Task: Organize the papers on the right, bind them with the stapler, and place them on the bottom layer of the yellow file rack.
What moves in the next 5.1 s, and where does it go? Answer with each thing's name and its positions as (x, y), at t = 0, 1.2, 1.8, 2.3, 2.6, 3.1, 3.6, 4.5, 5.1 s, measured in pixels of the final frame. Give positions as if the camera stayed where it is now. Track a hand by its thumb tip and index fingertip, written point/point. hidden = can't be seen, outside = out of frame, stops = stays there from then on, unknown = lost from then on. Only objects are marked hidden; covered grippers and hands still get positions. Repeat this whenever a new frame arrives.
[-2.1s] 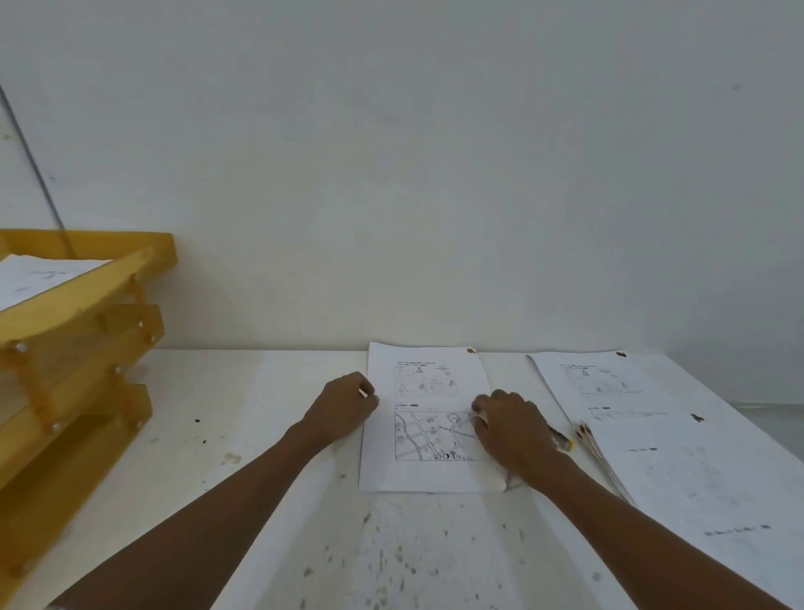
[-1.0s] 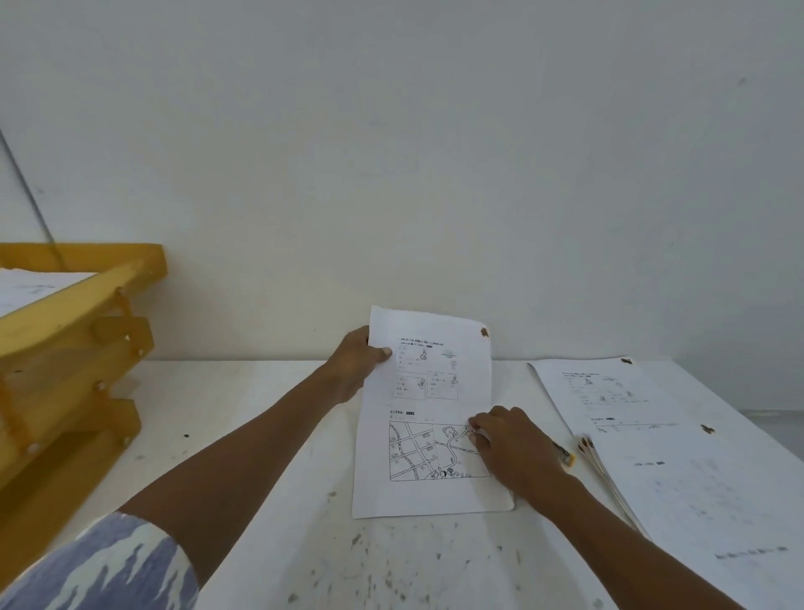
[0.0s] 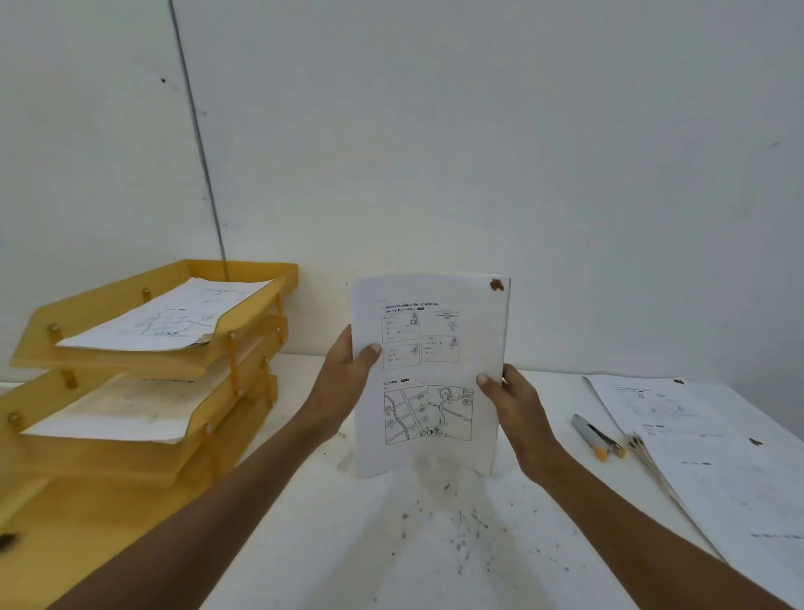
paper stack with map drawing: (428, 375) (409, 396) (414, 419) (409, 432) (415, 426) (426, 435) (419, 491) (419, 468) (411, 383)
left hand: (376, 346)/(383, 326) (337, 307)/(351, 288) (341, 320)/(343, 297) (358, 393)/(372, 376) (365, 415)/(378, 398) (357, 392)/(370, 374) (355, 407)/(357, 373) (362, 399)/(368, 398) (334, 383)/(340, 370)
right hand: (479, 375)/(474, 366) (458, 365)/(448, 352) (458, 346)/(449, 335) (458, 375)/(451, 360) (466, 375)/(461, 358) (462, 402)/(453, 385) (457, 461)/(442, 446) (443, 386)/(447, 395) (485, 387)/(478, 374)

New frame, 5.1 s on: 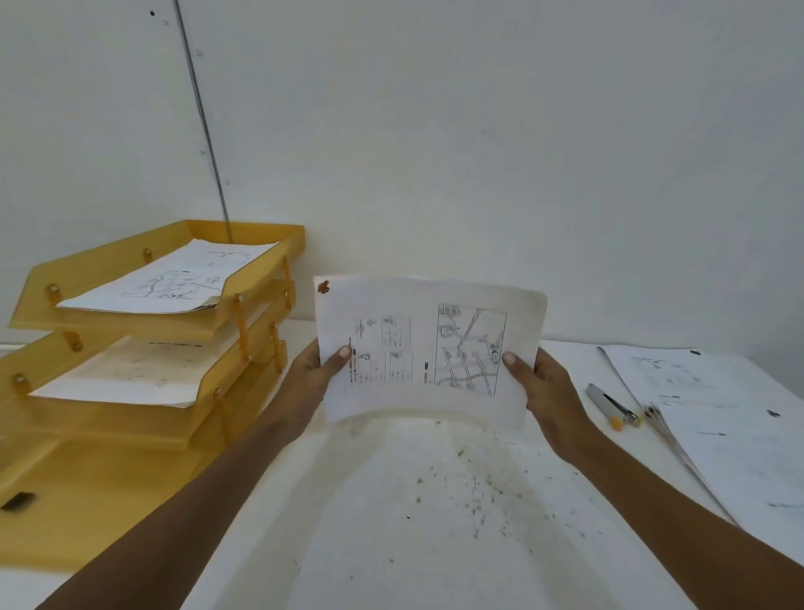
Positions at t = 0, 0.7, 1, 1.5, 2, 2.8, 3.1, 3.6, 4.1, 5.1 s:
paper stack with map drawing: (427, 350) (427, 391) (445, 456) (460, 475) (463, 504) stops
grey and orange stapler: (613, 406) (613, 406) (613, 406) (613, 406) (613, 406) (613, 406) (591, 385) (553, 349) (406, 347) (403, 363)
left hand: (348, 349)/(353, 335) (354, 364)/(362, 356) (383, 375)/(386, 375) (377, 388)/(399, 413) (399, 421)/(413, 420) (395, 427)/(411, 424) stops
right hand: (505, 355)/(498, 341) (513, 372)/(526, 372) (457, 361)/(460, 359) (480, 409)/(470, 410) (453, 369)/(465, 335) (385, 380)/(385, 376) (530, 361)/(539, 355) (543, 349)/(545, 354) (403, 342)/(406, 341) (402, 361)/(398, 366)

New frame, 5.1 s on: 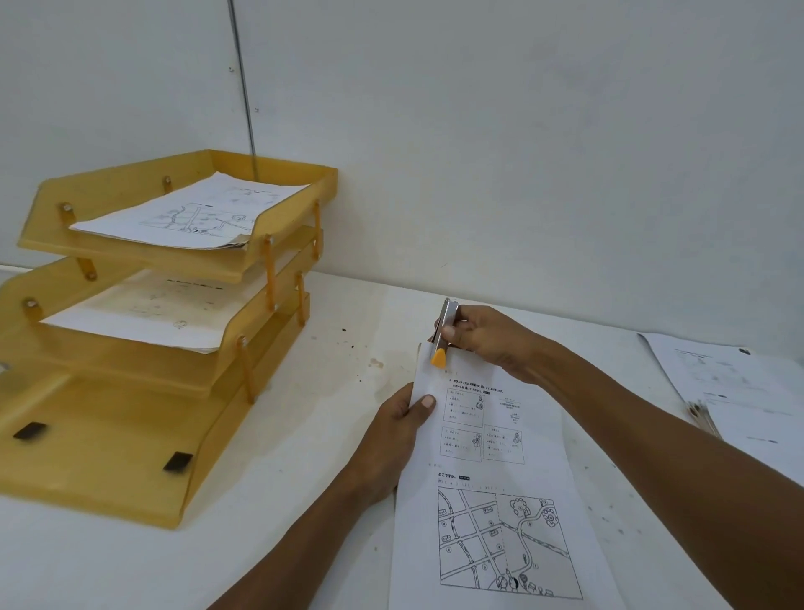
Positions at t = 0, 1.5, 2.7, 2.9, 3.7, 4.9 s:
paper stack with map drawing: (492, 483) (484, 484) (347, 409) (204, 477) (60, 386) (163, 306)
grey and orange stapler: (443, 331) (514, 321) (570, 394) stops
left hand: (429, 398)/(444, 393) (425, 371)/(424, 370) (283, 385)/(297, 353) (116, 461)/(150, 419) outside (117, 335)/(164, 317)
right hand: (440, 328)/(434, 333) (509, 310)/(514, 313) (418, 365)/(400, 352) (318, 431)/(300, 420) (122, 422)/(112, 411) (153, 392)/(145, 417)

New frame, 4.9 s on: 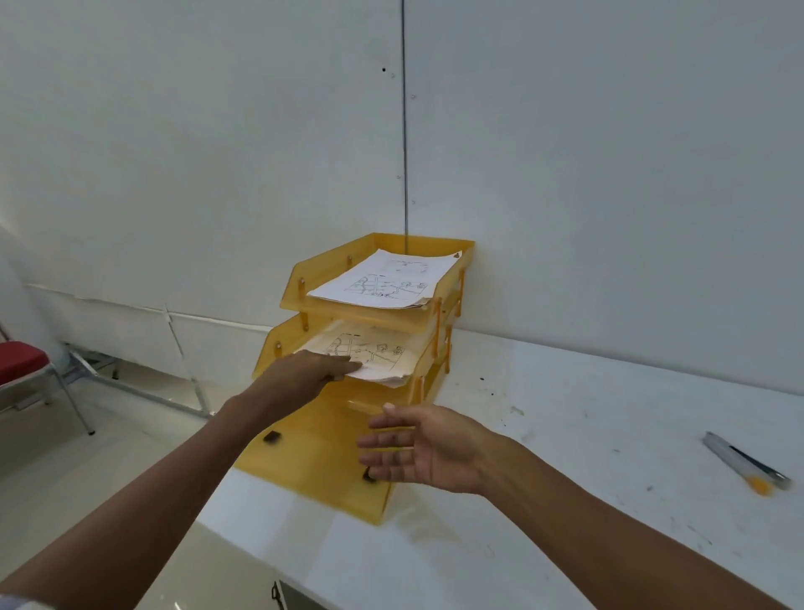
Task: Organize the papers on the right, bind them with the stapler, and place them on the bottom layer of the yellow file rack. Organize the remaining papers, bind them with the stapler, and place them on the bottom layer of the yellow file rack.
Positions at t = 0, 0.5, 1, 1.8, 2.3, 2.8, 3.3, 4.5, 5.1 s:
paper stack with printed tables: outside outside outside outside outside outside outside (690, 360) (704, 393)
left hand: (333, 371)/(361, 359) (345, 371)/(371, 364) (510, 363)/(536, 365) outside outside outside (736, 432)/(750, 425) (590, 355)/(599, 350) (646, 300)/(617, 245)
right hand: (382, 410)/(368, 430) (432, 416)/(418, 426) (588, 415)/(572, 418) outside outside outside outside (730, 368)/(727, 351) (730, 349)/(697, 334)

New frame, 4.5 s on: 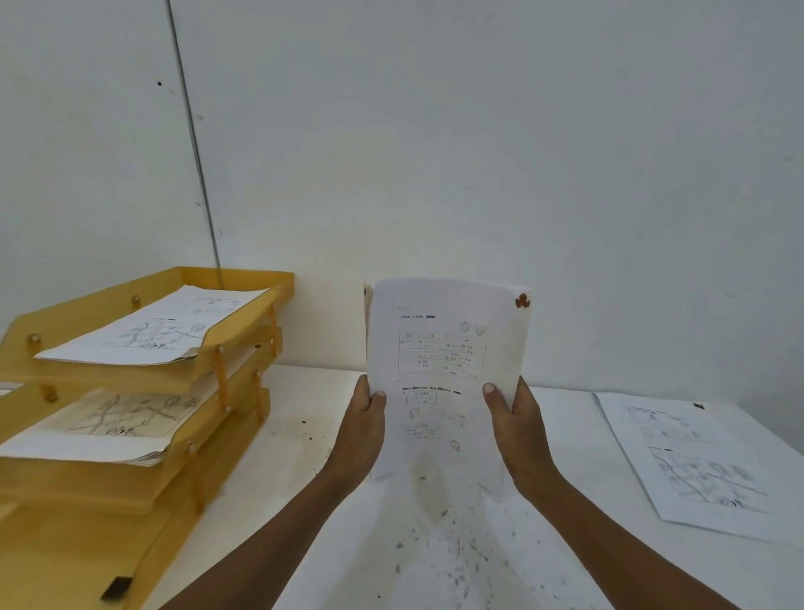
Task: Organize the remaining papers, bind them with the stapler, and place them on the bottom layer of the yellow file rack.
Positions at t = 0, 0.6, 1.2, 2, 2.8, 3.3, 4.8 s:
paper stack with printed tables: (442, 387) (444, 423) (412, 372) (406, 412) (420, 503) (427, 541) (420, 565)
left hand: (379, 388)/(390, 381) (409, 331)/(391, 277) (334, 343)/(342, 334) (332, 410)/(339, 393) (353, 425)/(367, 416) (361, 448)/(365, 449) (365, 448)/(371, 454)
right hand: (489, 385)/(489, 369) (483, 370)/(460, 358) (480, 374)/(477, 368) (468, 423)/(466, 418) (418, 411)/(418, 399) (447, 469)/(442, 468) (380, 453)/(385, 458)

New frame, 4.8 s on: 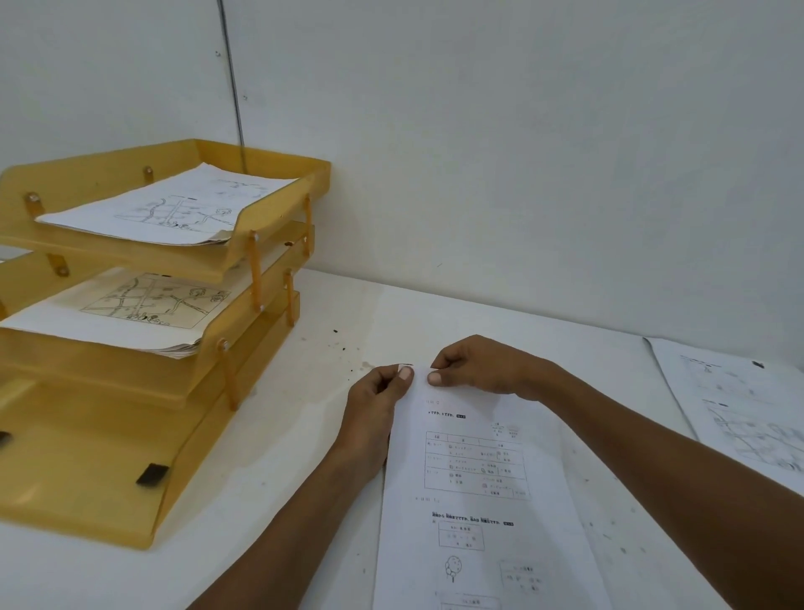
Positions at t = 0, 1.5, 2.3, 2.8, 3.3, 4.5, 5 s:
grey and orange stapler: hidden (549, 315) (451, 335) (443, 343) (439, 347) (455, 326) (547, 376)
left hand: (411, 369)/(414, 375) (421, 400)/(441, 405) (424, 391)/(443, 396) (424, 390)/(444, 395) (432, 373)/(425, 374) (430, 388)/(425, 381) (417, 370)/(424, 386)
right hand: (428, 376)/(431, 380) (561, 306)/(539, 309) (447, 331)/(441, 340) (434, 339)/(432, 346) (430, 342)/(432, 348) (451, 319)/(449, 322) (543, 383)/(552, 375)

